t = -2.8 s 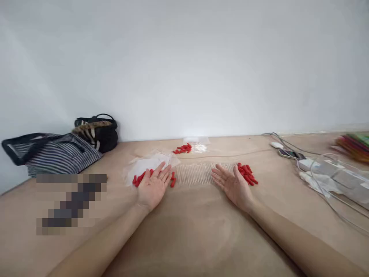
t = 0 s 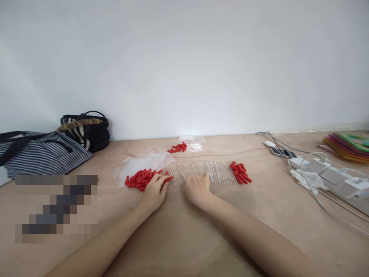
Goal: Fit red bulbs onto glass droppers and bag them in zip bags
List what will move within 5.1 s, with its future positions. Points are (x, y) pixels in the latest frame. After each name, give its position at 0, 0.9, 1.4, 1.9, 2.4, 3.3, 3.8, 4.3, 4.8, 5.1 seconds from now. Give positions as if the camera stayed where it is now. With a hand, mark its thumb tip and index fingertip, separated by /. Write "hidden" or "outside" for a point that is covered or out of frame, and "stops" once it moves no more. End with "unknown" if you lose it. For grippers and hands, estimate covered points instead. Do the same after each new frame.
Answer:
red rubber bulb: (169, 179) (174, 187) (176, 189) (181, 186) (183, 187) (183, 187) (183, 190) stops
glass dropper tube: hidden (201, 185) (202, 183) (201, 180) (199, 183) (196, 188) stops
left hand: (168, 181)/(171, 178) (173, 189)/(177, 188) (177, 190)/(180, 191) (184, 188)/(187, 186) (187, 189)/(188, 185) (188, 190)/(189, 187) (188, 191)/(190, 189) stops

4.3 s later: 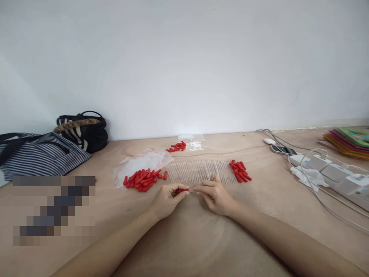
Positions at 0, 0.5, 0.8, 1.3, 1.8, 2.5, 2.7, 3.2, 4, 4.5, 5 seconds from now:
red rubber bulb: (182, 191) (182, 192) (182, 191) (180, 187) (221, 157) (216, 159) stops
glass dropper tube: (195, 191) (196, 191) (196, 190) (195, 187) (228, 166) (221, 169) stops
red rubber bulb: (165, 175) (165, 175) (165, 175) (165, 175) (165, 175) (165, 175) (165, 175) (163, 177) (183, 189) (181, 186) (178, 183)
glass dropper tube: hidden hidden hidden hidden hidden hidden hidden hidden (213, 169) (203, 170) (195, 182)
left hand: (188, 193)/(190, 190) (188, 195)/(190, 192) (188, 194)/(188, 191) (186, 190)/(186, 184) (173, 183)/(173, 180) (169, 181)/(165, 177) (167, 181)/(165, 176) (164, 178)/(164, 176) (179, 190)/(182, 188) (182, 188)/(183, 188) (181, 186)/(184, 181)
right hand: (200, 192)/(190, 191) (199, 193)/(190, 193) (199, 190)/(194, 190) (200, 188)/(194, 188) (227, 166)/(225, 164) (235, 164)/(235, 166) (237, 167)/(239, 169) (235, 170)/(234, 170) (217, 172)/(220, 175) (211, 172)/(214, 176) (207, 182)/(209, 185)

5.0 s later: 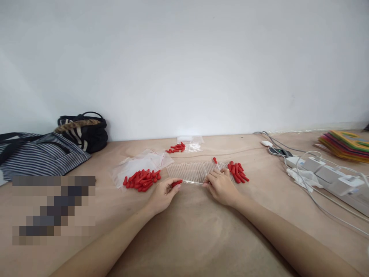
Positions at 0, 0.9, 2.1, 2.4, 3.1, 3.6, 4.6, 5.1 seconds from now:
red rubber bulb: (177, 183) (178, 187) (180, 191) (180, 193) (180, 194) (180, 189) (212, 160) (212, 160)
glass dropper tube: (194, 182) (193, 186) (195, 189) (195, 190) (195, 192) (196, 189) (216, 169) (215, 170)
left hand: (180, 186)/(183, 182) (183, 189)/(185, 186) (186, 195)/(186, 192) (187, 196)/(188, 193) (189, 197)/(188, 195) (185, 192)/(185, 186) (166, 184)/(164, 178) (160, 176)/(155, 173)
right hand: (206, 183)/(207, 186) (198, 189)/(194, 190) (203, 190)/(194, 191) (201, 192)/(196, 195) (198, 193)/(194, 195) (200, 191)/(197, 193) (213, 170)/(215, 173) (206, 175)/(210, 181)

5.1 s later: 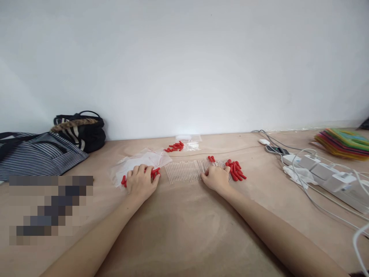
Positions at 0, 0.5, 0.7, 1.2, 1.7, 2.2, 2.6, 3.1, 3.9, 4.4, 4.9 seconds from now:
red rubber bulb: hidden hidden (156, 171) (158, 169) (178, 190) (179, 185) (178, 185) (180, 190) (189, 178) (200, 162) (215, 158)
glass dropper tube: (202, 170) (194, 183) (195, 188) (192, 189) (200, 184) (194, 186) (192, 187) (194, 189) (201, 182) (205, 170) (220, 168)
left hand: (158, 175)/(153, 172) (155, 172)/(153, 173) (156, 172)/(154, 172) (158, 172)/(158, 173) (180, 192)/(182, 192) (183, 187)/(183, 186) (183, 188)/(183, 185) (185, 193)/(186, 190) (183, 192)/(183, 179) (176, 200)/(181, 195) (177, 199)/(181, 194)
right hand: (204, 173)/(208, 180) (204, 182)/(208, 187) (205, 187)/(207, 190) (196, 187)/(196, 188) (207, 184)/(204, 186) (201, 187)/(193, 187) (196, 190)/(190, 190) (200, 189)/(192, 190) (204, 183)/(201, 185) (205, 169)/(205, 167) (217, 165)/(218, 162)

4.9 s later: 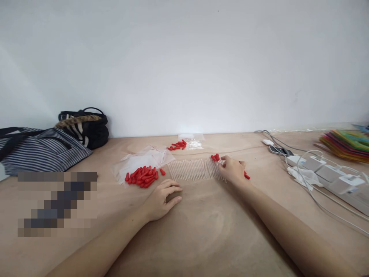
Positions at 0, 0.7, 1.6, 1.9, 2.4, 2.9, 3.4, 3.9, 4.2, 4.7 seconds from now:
red rubber bulb: hidden hidden (224, 166) (202, 179) (200, 180) (198, 181) (196, 182) (196, 182) (196, 182) hidden
red rubber bulb: hidden hidden hidden hidden (228, 189) (228, 189) (264, 204) (172, 166) hidden hidden
handful of red rubber bulbs: (239, 169) (239, 170) (235, 170) (236, 169) (236, 171) (235, 170) (236, 170) (236, 165) (236, 165) (183, 160)
left hand: (180, 197)/(184, 192) (180, 197)/(185, 192) (177, 190)/(180, 188) (176, 189)/(178, 186) (204, 186)/(207, 182) (230, 201)/(232, 195) (267, 212)/(266, 207) (172, 175)/(180, 174) (181, 179)/(182, 177) (158, 166)/(156, 166)
right hand: (220, 164)/(220, 161) (236, 165)/(243, 162) (229, 160)/(227, 160) (203, 171)/(203, 173) (232, 161)/(229, 159) (231, 160)/(228, 163) (229, 161)/(229, 165) (229, 165)/(232, 167) (233, 159)/(234, 163) (179, 156)/(177, 160)

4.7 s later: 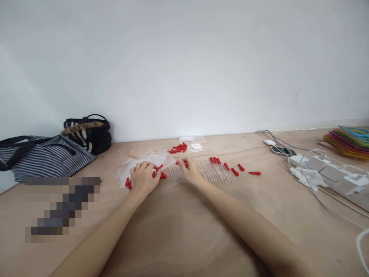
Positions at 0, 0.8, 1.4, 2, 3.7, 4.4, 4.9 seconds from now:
red rubber bulb: (235, 172) (235, 172) (235, 167) (162, 161) hidden hidden hidden
red rubber bulb: (227, 166) (227, 166) (227, 166) (227, 166) (235, 159) (213, 184) (217, 191)
glass dropper tube: (205, 176) (205, 176) (205, 176) (205, 176) (207, 178) (193, 199) (189, 192)
left hand: (160, 169)/(158, 170) (175, 181)/(178, 175) (188, 183)/(190, 184) (164, 161)/(173, 162) (209, 181)/(212, 187) (180, 205)/(198, 209) (177, 202)/(196, 206)
right hand: (180, 159)/(178, 164) (237, 164)/(237, 163) (237, 169)/(235, 169) (166, 167)/(159, 164) (234, 158)/(233, 163) (212, 187)/(212, 184) (218, 194)/(213, 193)

